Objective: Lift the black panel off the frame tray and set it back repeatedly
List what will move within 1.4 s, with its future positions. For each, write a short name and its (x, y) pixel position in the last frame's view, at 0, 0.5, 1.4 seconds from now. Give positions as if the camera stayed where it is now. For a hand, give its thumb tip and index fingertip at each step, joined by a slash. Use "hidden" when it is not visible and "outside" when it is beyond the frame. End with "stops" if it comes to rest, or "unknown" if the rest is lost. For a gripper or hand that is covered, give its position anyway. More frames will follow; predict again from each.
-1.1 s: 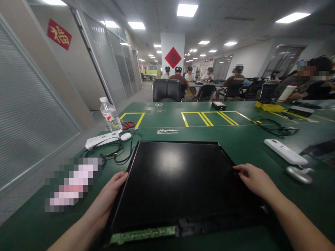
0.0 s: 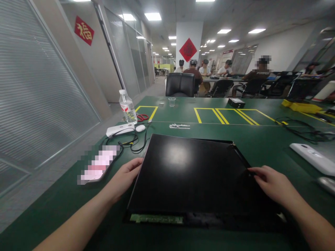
left hand: (149, 167)/(150, 164) (145, 159)/(150, 159) (147, 170)/(147, 157)

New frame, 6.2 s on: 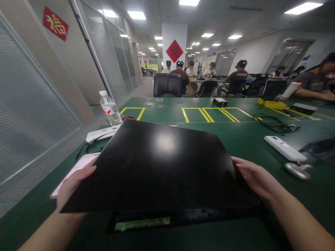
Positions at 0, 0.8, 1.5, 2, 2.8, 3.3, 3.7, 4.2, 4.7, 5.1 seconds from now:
black flat panel: (165, 166) (169, 168) (174, 171) (177, 170) (179, 172) (179, 172) (177, 171) (180, 175) stops
left hand: (100, 165)/(109, 149) (118, 167)/(125, 147) (128, 172)/(132, 155) (132, 173)/(135, 156) (136, 179)/(137, 163) (135, 177)/(137, 159) (136, 168)/(134, 157) (136, 174)/(135, 165) (137, 177)/(137, 169) (137, 176)/(136, 169)
right hand: (235, 167)/(225, 159) (238, 160)/(235, 155) (239, 159)/(240, 158) (238, 161)/(238, 161) (235, 166)/(234, 165) stops

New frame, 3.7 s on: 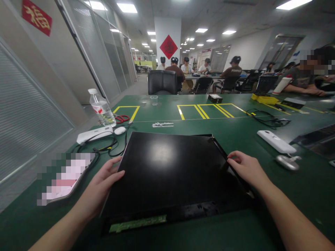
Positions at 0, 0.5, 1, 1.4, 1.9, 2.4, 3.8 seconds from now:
black flat panel: (171, 169) (174, 173) stops
left hand: (127, 169)/(126, 157) (128, 175)/(128, 166) (130, 178)/(130, 170) (129, 177)/(129, 170) (128, 178)/(128, 169) (125, 201)/(135, 186) (114, 214)/(127, 213)

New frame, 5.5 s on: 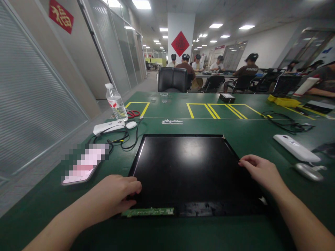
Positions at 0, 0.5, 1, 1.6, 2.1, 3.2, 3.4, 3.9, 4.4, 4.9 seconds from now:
left hand: (129, 200)/(137, 199) (121, 199)/(140, 179) (120, 202)/(141, 183) (117, 202)/(139, 184) (134, 167)/(128, 169) (132, 160)/(128, 157) (132, 159)/(126, 155) (132, 159)/(127, 154) (133, 158)/(138, 151) (131, 164)/(140, 153)

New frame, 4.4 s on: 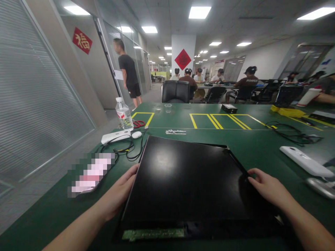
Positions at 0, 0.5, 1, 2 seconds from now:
left hand: (143, 169)/(146, 163) (140, 175)/(148, 165) (141, 179)/(152, 167) (147, 174)/(152, 162)

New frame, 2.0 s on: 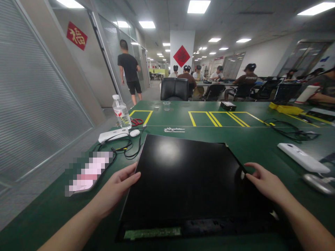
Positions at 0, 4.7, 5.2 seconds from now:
left hand: (143, 173)/(148, 160) outside/(171, 218) (149, 182)/(153, 170)

